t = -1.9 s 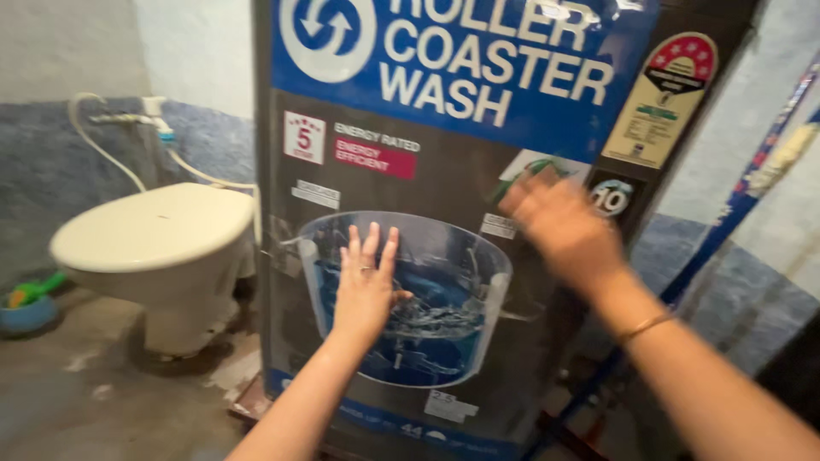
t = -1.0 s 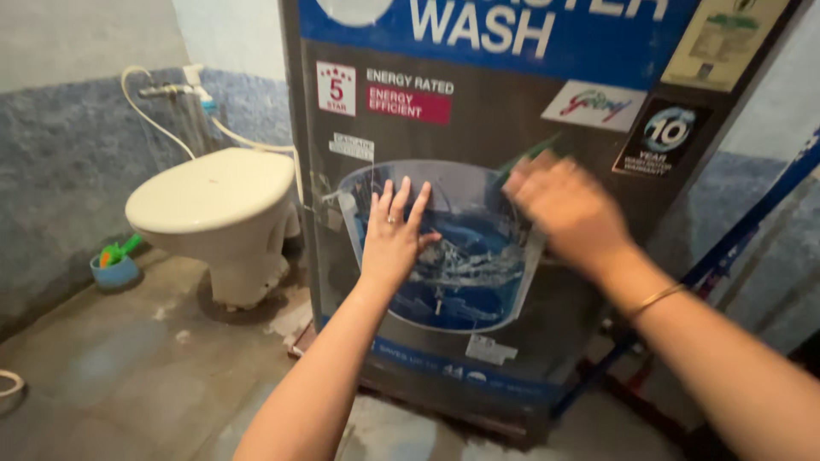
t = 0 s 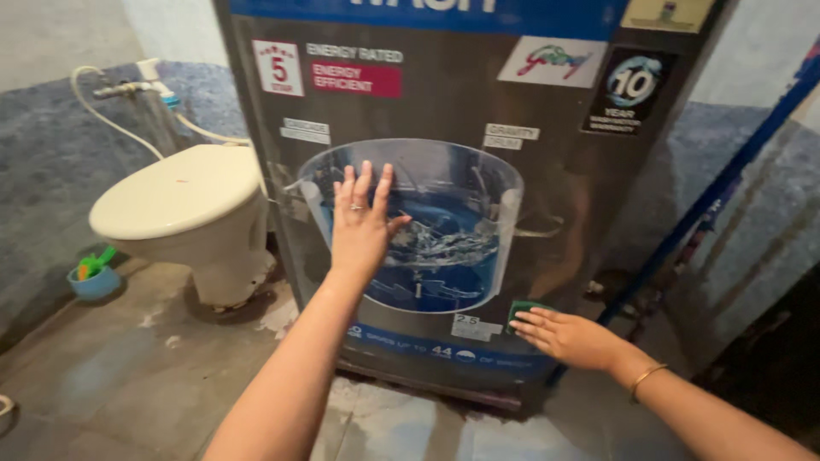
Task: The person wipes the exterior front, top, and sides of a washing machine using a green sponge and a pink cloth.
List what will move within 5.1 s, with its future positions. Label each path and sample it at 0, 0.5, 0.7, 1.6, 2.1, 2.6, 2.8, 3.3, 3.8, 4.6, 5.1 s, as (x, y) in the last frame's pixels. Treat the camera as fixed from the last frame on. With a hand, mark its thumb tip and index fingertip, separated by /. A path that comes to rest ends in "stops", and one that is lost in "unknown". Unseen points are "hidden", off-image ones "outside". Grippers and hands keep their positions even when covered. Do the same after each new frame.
green scouring sponge: (527, 315) (533, 276) (544, 322) (593, 222) (529, 215) (566, 195) (685, 65) (537, 119) (487, 265) (431, 320) (411, 327)
left hand: (408, 220)/(387, 168) (404, 222)/(384, 171) (405, 220)/(385, 170) (404, 222)/(385, 175) (407, 212)/(384, 165) (447, 80)/outside (443, 84)/outside (439, 91)/(415, 10) (441, 89)/(418, 9) (434, 93)/(411, 20) (437, 94)/(412, 27)
right hand: (541, 346)/(519, 331) (545, 303)/(523, 286) (554, 337)/(532, 320) (597, 261)/(580, 222) (539, 231)/(517, 201) (576, 220)/(553, 189) (685, 111)/(678, 41) (552, 149)/(515, 125) (511, 287)/(486, 276) (448, 342)/(433, 331) (430, 352)/(415, 338)

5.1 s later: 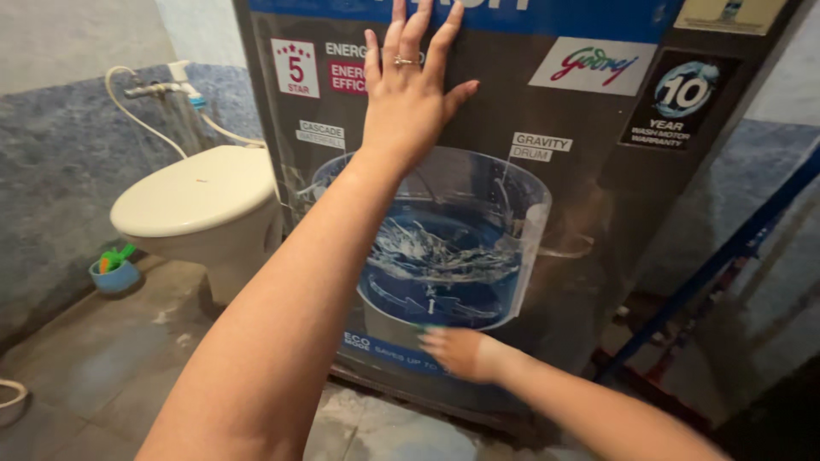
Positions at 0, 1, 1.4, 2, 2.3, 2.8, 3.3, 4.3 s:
green scouring sponge: (428, 333) (657, 140) outside (718, 54) outside outside outside outside
right hand: (447, 360)/(431, 344) (662, 202)/(631, 171) (798, 38)/outside (724, 107)/(691, 56) outside outside outside outside

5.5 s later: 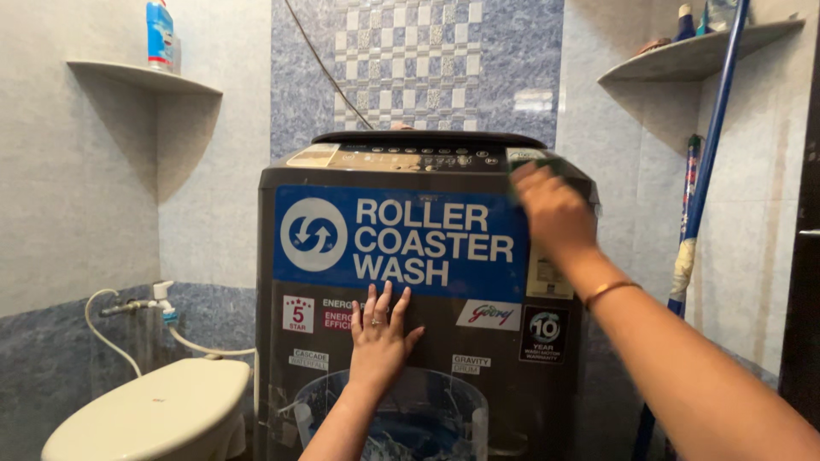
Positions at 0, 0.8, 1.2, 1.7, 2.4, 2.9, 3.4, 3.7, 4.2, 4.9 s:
green scouring sponge: (538, 175) (465, 238) (455, 263) (441, 183) (612, 272) (546, 225) (436, 178) (391, 155) (338, 145) (371, 150)
left hand: (422, 329)/(405, 289) (422, 331)/(405, 290) (422, 332)/(405, 292) (422, 335)/(404, 294) (423, 319)/(403, 282) (425, 210)/(397, 172) (399, 218)/(396, 188) (343, 203)/(345, 187) (302, 166)/(297, 154) (312, 164)/(314, 160)
right hand: (536, 191)/(524, 175) (482, 252)/(472, 243) (471, 274)/(448, 269) (441, 206)/(426, 187) (627, 283)/(609, 254) (552, 237)/(543, 215) (449, 197)/(423, 173) (408, 170)/(384, 155) (343, 157)/(329, 146) (374, 163)/(354, 151)

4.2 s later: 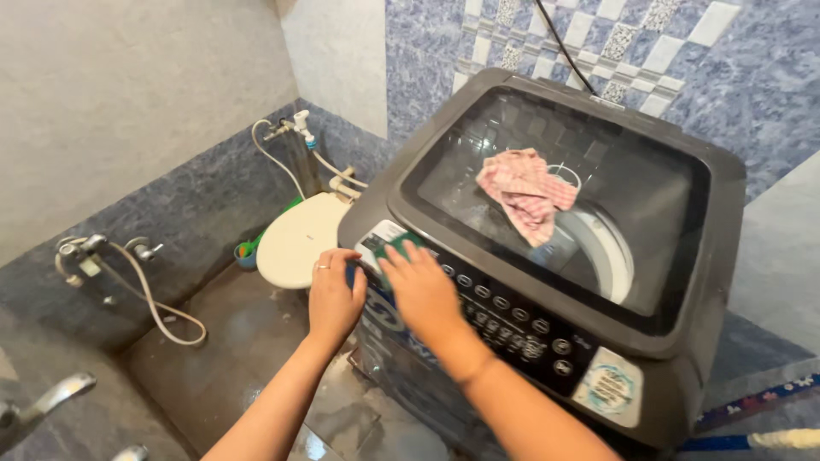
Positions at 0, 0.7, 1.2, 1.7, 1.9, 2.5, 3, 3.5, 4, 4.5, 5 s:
green scouring sponge: (401, 254) (436, 295) (509, 328) (579, 359) (597, 391) (615, 375) (696, 420) (531, 339) (676, 424) (743, 439) (685, 413)
left hand: (363, 268)/(356, 251) (375, 255)/(378, 240) (402, 254)/(395, 232) (455, 254)/(453, 232) (458, 251)/(456, 233) (465, 248)/(463, 231) stops
right hand: (405, 284)/(390, 258) (435, 330)/(415, 299) (520, 370)/(491, 329) (595, 402)/(562, 355) (605, 426)/(574, 374) (624, 407)/(592, 367) (691, 445)/(659, 401) (551, 383)/(525, 347) (691, 454)/(663, 407) outside/(745, 416) (699, 451)/(686, 396)

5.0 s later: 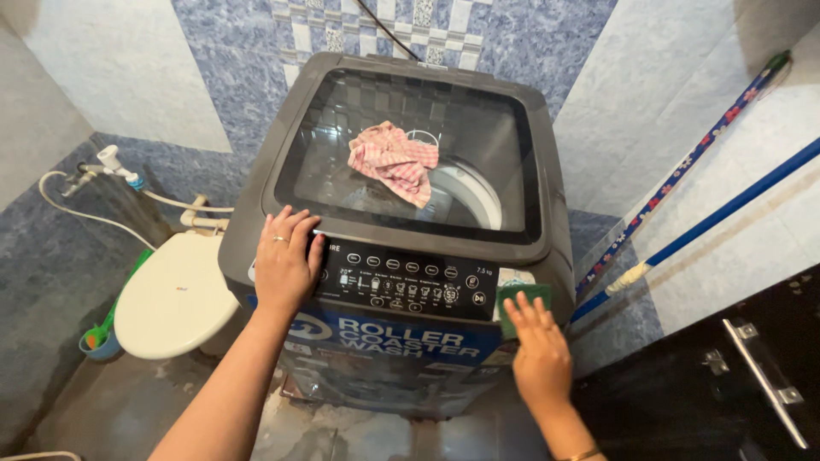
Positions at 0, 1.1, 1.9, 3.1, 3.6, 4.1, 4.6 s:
green scouring sponge: (523, 307) (523, 333) (442, 314) (446, 298) (317, 248) (228, 226) (294, 228)
left hand: (320, 234)/(314, 217) (320, 233)/(313, 216) (320, 230)/(313, 213) (329, 236)/(317, 216) (316, 253)/(321, 237) (226, 228)/(228, 213) (295, 231)/(299, 219)
right hand: (538, 330)/(520, 294) (545, 345)/(517, 324) (476, 333)/(442, 311) (460, 303)/(456, 283) (423, 263)/(422, 251) (452, 269)/(460, 254) (508, 271)/(511, 257)

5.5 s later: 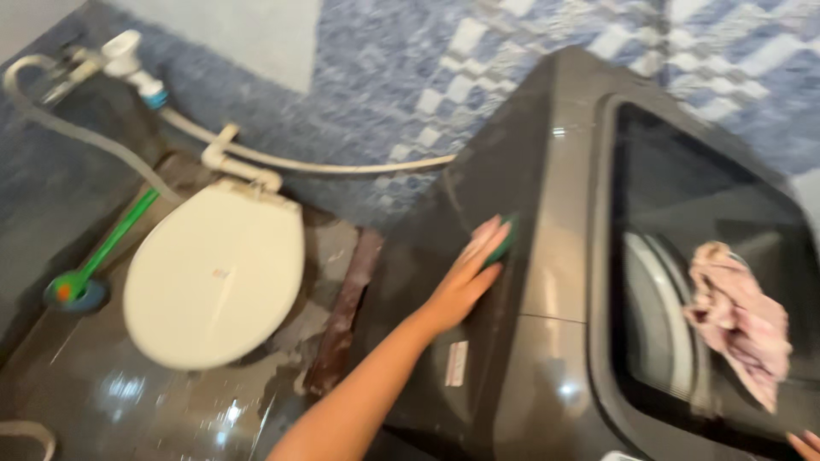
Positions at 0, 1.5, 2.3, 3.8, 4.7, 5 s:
green scouring sponge: (501, 239) (516, 204) (539, 133) (493, 167) (501, 205) (431, 273)
left hand: (490, 274)/(497, 236) (512, 224)/(516, 201) (538, 144)/(537, 125) (495, 175)/(497, 158) (490, 227)/(495, 200) (435, 263)/(441, 257)
right hand: (774, 442)/(768, 415) outside outside (626, 192)/(643, 163) (623, 198)/(638, 170) (620, 197)/(636, 167)

